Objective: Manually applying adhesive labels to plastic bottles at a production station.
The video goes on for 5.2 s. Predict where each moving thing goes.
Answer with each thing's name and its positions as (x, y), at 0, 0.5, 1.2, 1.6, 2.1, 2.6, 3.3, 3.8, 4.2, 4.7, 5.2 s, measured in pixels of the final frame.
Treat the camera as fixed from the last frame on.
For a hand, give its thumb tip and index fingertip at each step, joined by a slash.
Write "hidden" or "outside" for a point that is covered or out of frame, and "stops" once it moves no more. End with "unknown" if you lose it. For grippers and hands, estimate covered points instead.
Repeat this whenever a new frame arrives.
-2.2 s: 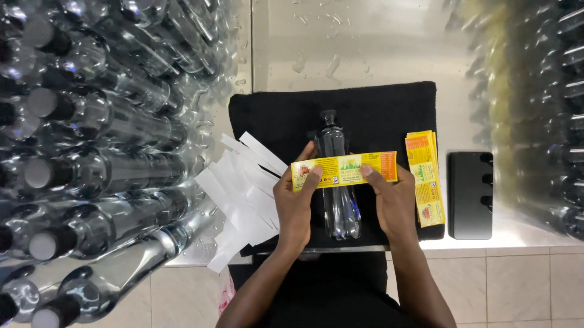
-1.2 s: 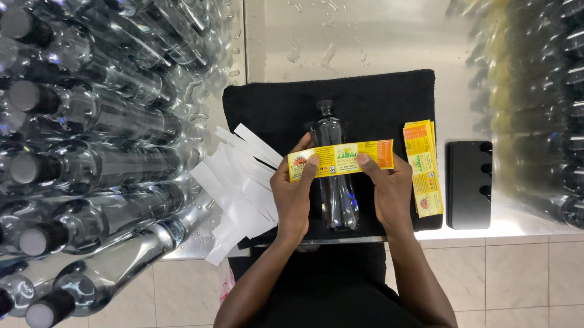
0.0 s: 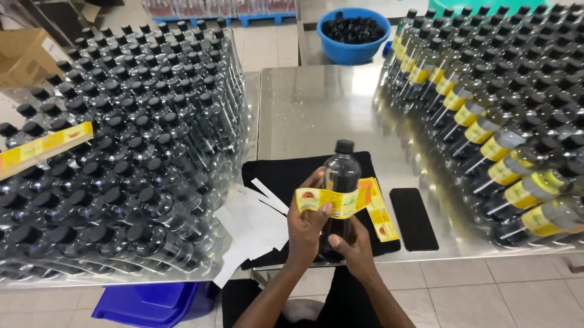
clear plastic bottle with black cap: (339, 199) (347, 195) (320, 204) (324, 198) (327, 212) (333, 218) (330, 217) (335, 221) (368, 222) (423, 116) (431, 87)
yellow adhesive label: (336, 203) (344, 207) (325, 217) (328, 204) (325, 211) (337, 221) (334, 213) (336, 220) (362, 226) (422, 118) (428, 90)
left hand: (329, 205)/(319, 175) (321, 229)/(324, 220) (297, 192)/(316, 193) (326, 190)/(304, 171) (342, 217)/(328, 180) (355, 219)/(341, 185) (343, 208)/(339, 186) (356, 217)/(347, 197) (386, 237)/(360, 192) (332, 235)/(328, 220) (325, 228)/(328, 227)
right hand: (329, 236)/(330, 209) (329, 234)/(338, 216) (313, 235)/(330, 211) (320, 237)/(333, 211) (340, 246)/(327, 237) (339, 258)/(344, 232) (332, 250)/(353, 222) (337, 255)/(359, 231) (355, 247)/(361, 233) (405, 130)/(419, 121) (412, 107)/(437, 94)

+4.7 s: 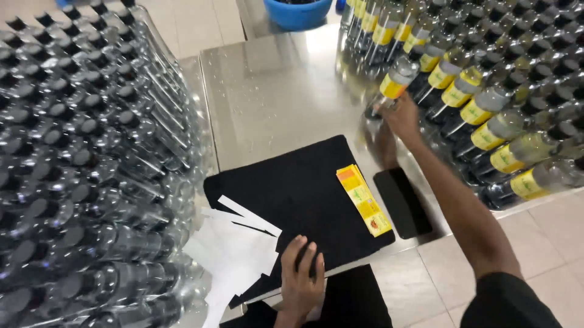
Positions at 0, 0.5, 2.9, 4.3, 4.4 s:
clear plastic bottle with black cap: (393, 85) (396, 47) hidden hidden hidden
yellow adhesive label: (392, 87) (394, 51) hidden hidden hidden
clear plastic bottle with black cap: hidden hidden hidden (148, 142) (168, 141)
left hand: (320, 256)/(313, 244) (311, 249)/(314, 247) (398, 326)/(364, 280) unknown
right hand: (376, 105)/(389, 91) (379, 73)/(404, 54) (416, 284)/(388, 234) (147, 168)/(164, 140) (171, 169)/(182, 142)

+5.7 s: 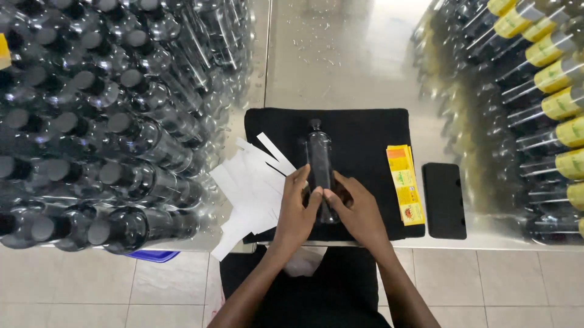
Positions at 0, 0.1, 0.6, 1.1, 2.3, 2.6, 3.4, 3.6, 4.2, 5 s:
clear plastic bottle with black cap: (320, 171) (332, 171) (339, 173) (339, 175) (344, 176) stops
yellow adhesive label: (405, 185) (405, 185) (405, 185) (405, 185) (405, 185) (407, 178) (393, 201) (386, 212) (392, 233) (374, 237)
white label backing strip: hidden hidden hidden hidden hidden hidden (395, 203) (389, 214) (396, 236) (379, 242)
left hand: (317, 188)/(307, 164) (327, 188)/(317, 166) (333, 196)/(323, 170) (335, 202)/(331, 177) (333, 202)/(337, 180) (334, 204)/(335, 185) (360, 204)/(354, 175) (364, 201)/(365, 189) (384, 222)/(379, 211) (367, 212)/(368, 196)
right hand: (321, 192)/(331, 176) (331, 193)/(341, 177) (336, 199)/(351, 175) (339, 199)/(348, 176) (344, 197)/(359, 175) (396, 194)/(405, 185) (418, 216)/(416, 210) (404, 223)/(406, 209) (389, 225)/(391, 217) (445, 241)/(427, 209)

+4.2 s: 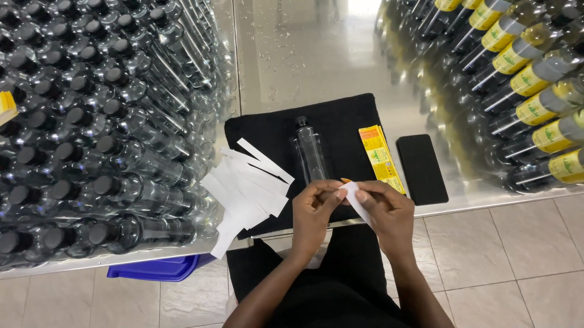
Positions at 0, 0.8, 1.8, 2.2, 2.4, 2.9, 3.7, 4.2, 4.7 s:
yellow adhesive label: (358, 200) (332, 202) (341, 194) (348, 199) (349, 195) (353, 189) (338, 206) (339, 181) (309, 162)
white label backing strip: (358, 200) (334, 200) (342, 193) (350, 197) (351, 194) (355, 190) (285, 171) (251, 162) (244, 162)
left hand: (347, 191)/(345, 184) (324, 182)/(325, 169) (347, 195)/(337, 181) (352, 200)/(340, 174) (350, 198)/(343, 173) (363, 222)/(353, 191) (340, 203)/(345, 199) (208, 149)/(216, 156) (283, 175)/(307, 167)
right hand: (356, 194)/(358, 188) (390, 192)/(380, 171) (375, 185)/(369, 165) (359, 202)/(353, 197) (366, 197)/(360, 194) (353, 207)/(356, 204) (343, 211)/(338, 210) (384, 197)/(386, 197) (333, 208)/(315, 204)

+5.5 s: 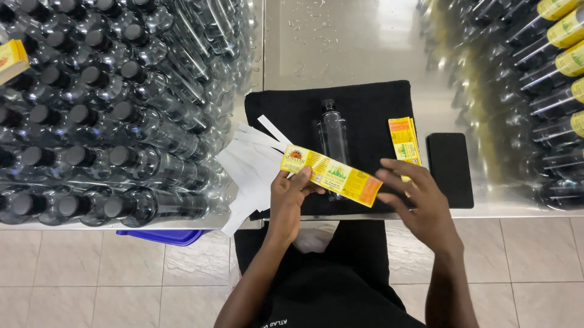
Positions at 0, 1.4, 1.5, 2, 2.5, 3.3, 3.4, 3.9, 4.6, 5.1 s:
clear plastic bottle with black cap: (335, 149) (335, 149) (335, 149) (335, 149) (335, 149) (335, 147) (335, 149) (375, 166) (390, 175) (357, 187)
yellow adhesive label: (331, 175) (340, 140) (341, 141) (341, 140) (342, 140) (338, 142) (337, 143) (377, 180) (385, 198) (362, 210)
left hand: (308, 169)/(309, 161) (320, 140)/(315, 128) (321, 141)/(316, 129) (321, 140)/(316, 130) (320, 140)/(316, 129) (323, 143)/(315, 131) (326, 144)/(320, 134) (364, 169)/(358, 143) (361, 205)/(363, 191) (330, 179)/(348, 171)
right hand: (380, 195)/(376, 175) (357, 135)/(359, 135) (357, 135)/(359, 136) (358, 136)/(359, 136) (359, 138)/(360, 137) (347, 142)/(354, 144) (348, 144)/(356, 142) (366, 194)/(356, 169) (364, 208)/(371, 190) (344, 216)/(366, 185)

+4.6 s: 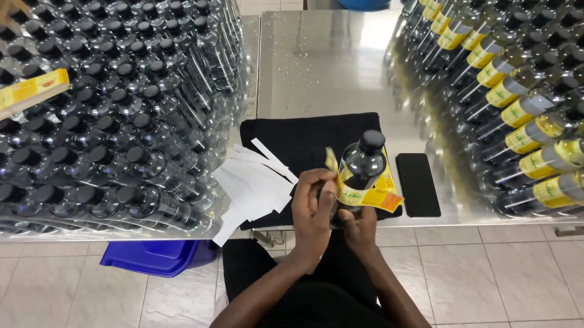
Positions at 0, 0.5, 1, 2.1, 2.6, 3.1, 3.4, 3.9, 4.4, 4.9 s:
clear plastic bottle with black cap: (360, 173) (335, 188) (330, 179) (337, 181) (339, 179) (340, 173) (340, 178) (339, 178) (334, 180) (337, 183)
yellow adhesive label: (357, 194) (339, 209) (335, 183) (339, 191) (341, 187) (342, 183) (342, 187) stops
left hand: (332, 185)/(335, 177) (311, 180)/(326, 175) (349, 183)/(310, 142) (359, 188)/(340, 161) (360, 184)/(344, 162) (349, 180)/(340, 154) (355, 190)/(336, 160) (353, 183)/(337, 161) (350, 197)/(321, 152) (358, 192)/(339, 160)
right hand: (343, 211)/(350, 198) (325, 216)/(343, 189) (334, 220)/(335, 207) (335, 220)/(349, 204) (334, 215)/(357, 190) (364, 202)/(371, 181) (354, 196)/(360, 190) (357, 185)/(359, 187) (358, 201)/(341, 186) (348, 216)/(346, 196)

